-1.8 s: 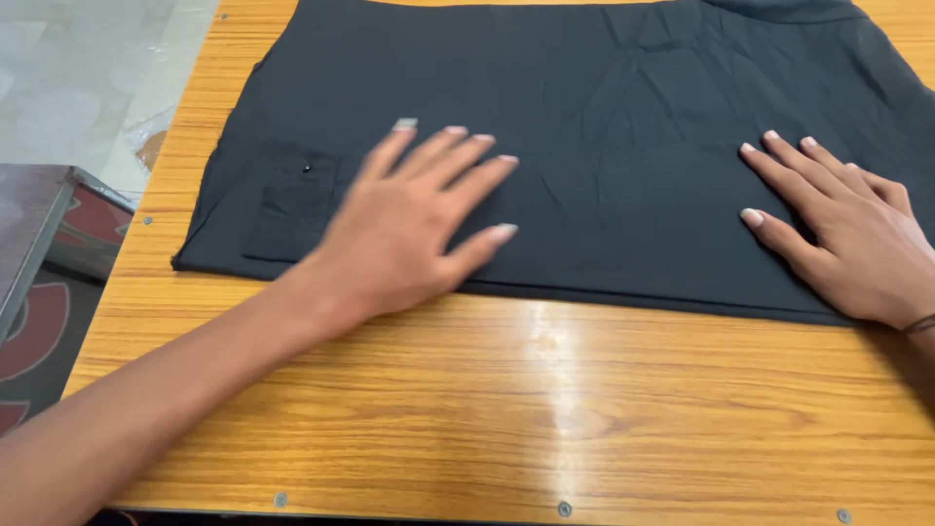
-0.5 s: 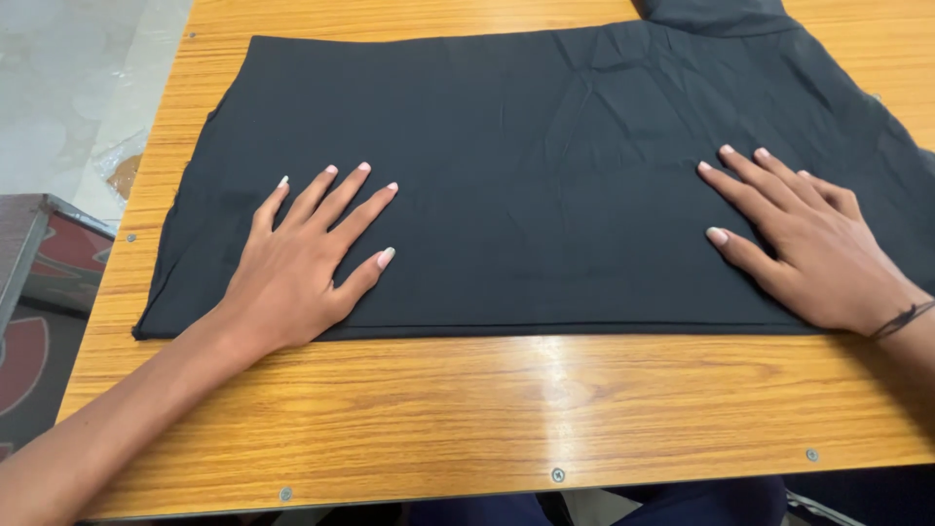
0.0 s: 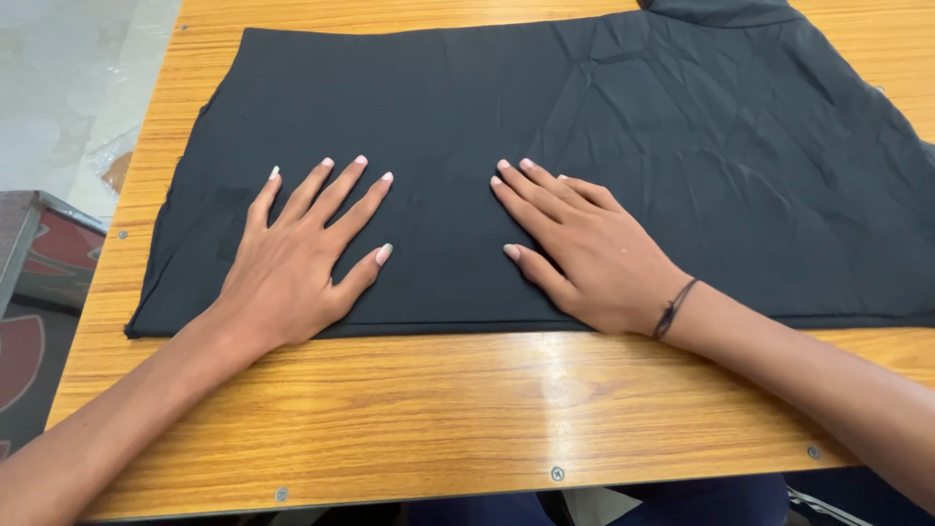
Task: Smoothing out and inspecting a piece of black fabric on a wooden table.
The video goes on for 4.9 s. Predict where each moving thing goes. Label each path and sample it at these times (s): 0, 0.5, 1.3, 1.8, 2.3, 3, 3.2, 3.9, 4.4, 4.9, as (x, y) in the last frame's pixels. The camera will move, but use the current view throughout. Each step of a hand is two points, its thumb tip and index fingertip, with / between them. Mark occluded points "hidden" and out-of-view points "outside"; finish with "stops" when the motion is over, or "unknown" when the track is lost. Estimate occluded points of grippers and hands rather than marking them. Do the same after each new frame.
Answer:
black fabric shirt: (526, 172) (526, 172) (526, 172) (529, 181) (528, 218) stops
left hand: (381, 255)/(382, 180) (380, 254)/(377, 179) (369, 248)/(357, 176) (355, 252)/(335, 177) (359, 269)/(332, 195) (432, 126)/(408, 61) (333, 120)/(302, 61) (289, 129)/(265, 81) (289, 122)/(277, 91) (293, 120)/(287, 86)
right hand: (517, 253)/(506, 173) (734, 236)/(717, 161) (841, 236)/(845, 167) (846, 254)/(852, 183) unknown

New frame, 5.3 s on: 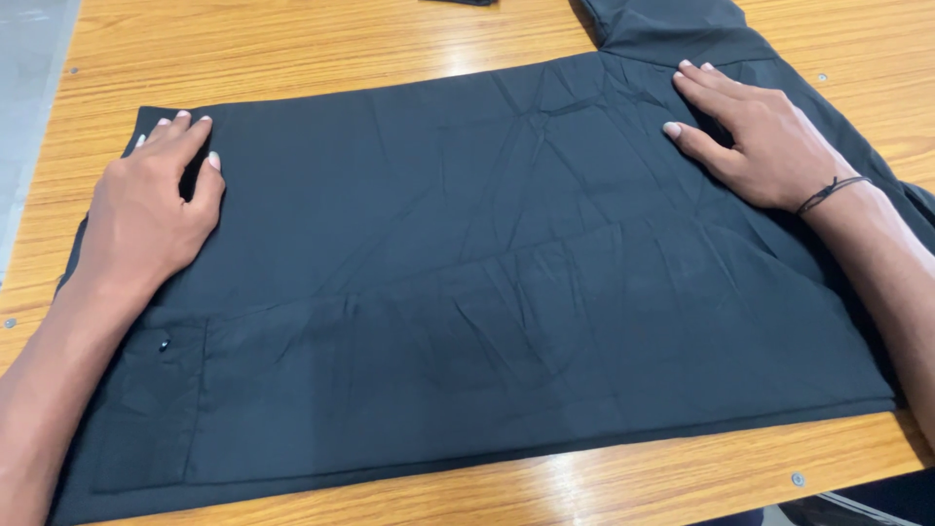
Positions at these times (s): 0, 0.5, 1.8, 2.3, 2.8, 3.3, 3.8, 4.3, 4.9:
left hand: (213, 161)/(204, 123) (215, 160)/(206, 122) (216, 158)/(204, 119) (218, 158)/(207, 120) (216, 157)/(206, 117) (217, 154)/(207, 116) (218, 158)/(256, 135) (263, 181)/(274, 142) (232, 180)/(208, 117)
right hand: (677, 133)/(682, 79) (677, 133)/(684, 80) (679, 133)/(684, 80) (690, 119)/(687, 63) (598, 244)/(564, 157) (675, 137)/(676, 73) (676, 133)/(688, 72) (660, 142)/(663, 83) (689, 121)/(697, 65)

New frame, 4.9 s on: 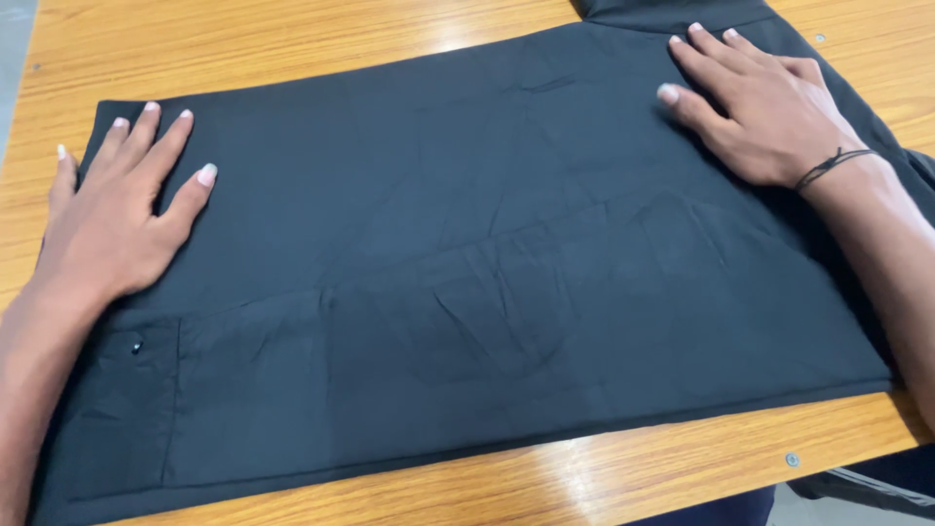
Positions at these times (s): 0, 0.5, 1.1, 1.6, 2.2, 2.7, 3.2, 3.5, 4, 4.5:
left hand: (204, 180)/(176, 115) (200, 182)/(174, 117) (200, 192)/(228, 151) (259, 205)/(219, 139) stops
right hand: (673, 98)/(680, 39) (590, 189)/(565, 105) (593, 183)/(570, 104) (603, 163)/(580, 98) (622, 140)/(618, 73) stops

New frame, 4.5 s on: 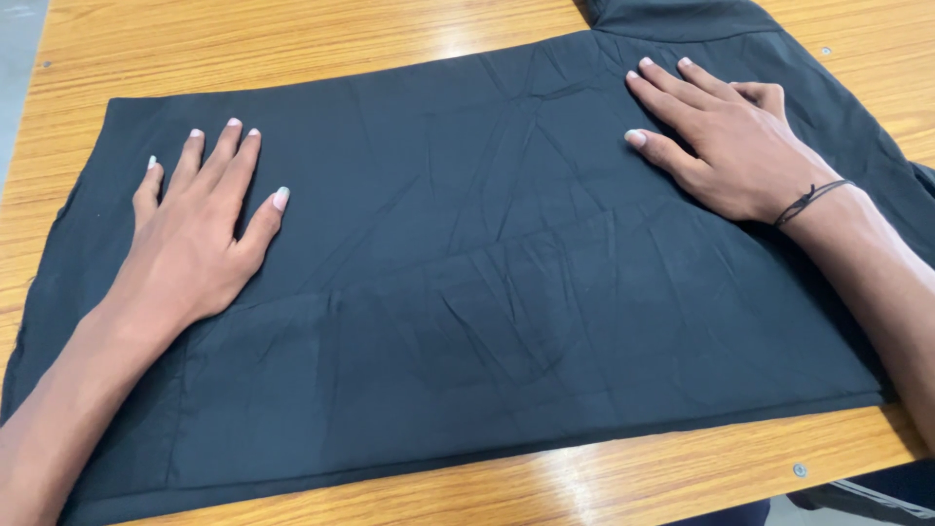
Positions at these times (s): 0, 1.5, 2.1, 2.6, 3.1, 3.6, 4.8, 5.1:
left hand: (274, 201)/(246, 135) (277, 200)/(249, 132) (279, 198)/(254, 131) (281, 199)/(256, 129) (204, 168)/(187, 110) (204, 169)/(189, 112) (202, 166)/(161, 93) (203, 169)/(193, 109)
right hand: (639, 145)/(638, 79) (648, 140)/(644, 76) (726, 93)/(755, 31) (647, 142)/(627, 76) (610, 193)/(586, 113) (609, 195)/(586, 115) (610, 195)/(608, 98) (611, 190)/(615, 97)

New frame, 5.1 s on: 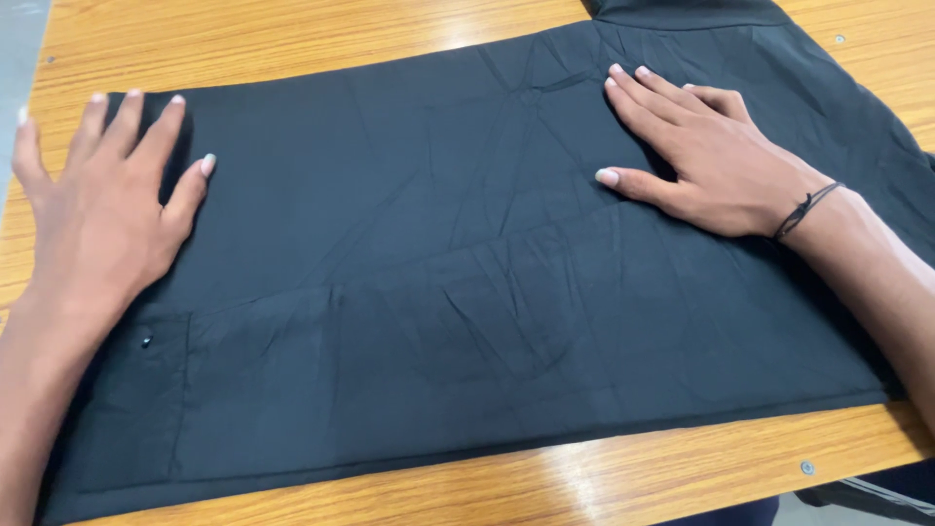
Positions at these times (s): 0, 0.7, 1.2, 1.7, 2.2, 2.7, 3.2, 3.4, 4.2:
left hand: (197, 167)/(184, 107) (238, 177)/(195, 98) (240, 176)/(181, 80) (250, 181)/(199, 84) (233, 181)/(213, 117) (276, 204)/(276, 141) (176, 161)/(96, 103) (305, 222)/(231, 94) (347, 251)/(349, 157)
right hand: (612, 177)/(613, 83) (617, 170)/(642, 33) (636, 153)/(637, 56) (714, 94)/(763, 10) (689, 105)/(701, 34) (613, 190)/(589, 100) (747, 69)/(782, 45) (644, 161)/(648, 46) (627, 186)/(595, 102)

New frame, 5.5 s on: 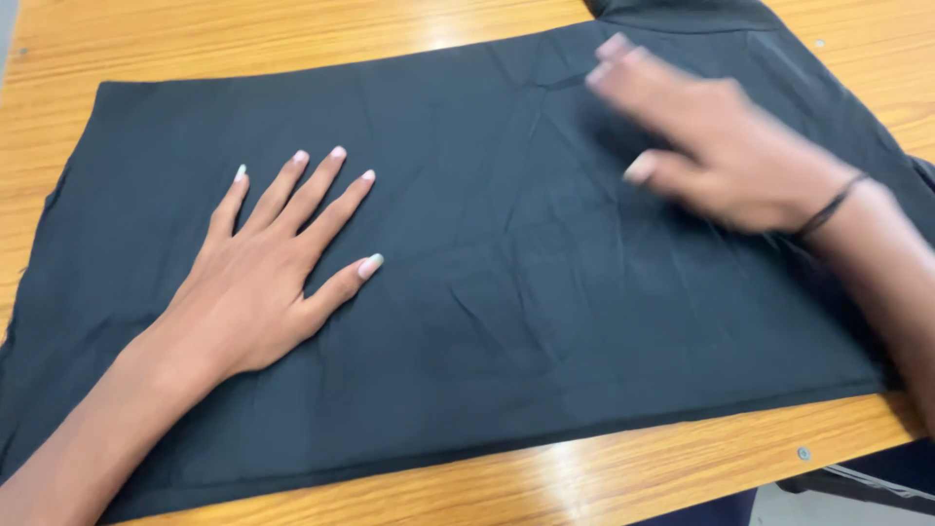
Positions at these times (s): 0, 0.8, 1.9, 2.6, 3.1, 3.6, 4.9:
left hand: (367, 265)/(362, 175) (367, 255)/(367, 166) (349, 313)/(326, 278) (313, 321)/(273, 282) (341, 303)/(317, 276) (273, 301)/(246, 288) (269, 246)/(263, 171)
right hand: (641, 153)/(617, 60) (704, 94)/(713, 22) (663, 221)/(653, 206) (659, 220)/(651, 209) (626, 227)/(608, 208) (622, 218)/(620, 206) (616, 224)/(602, 190)

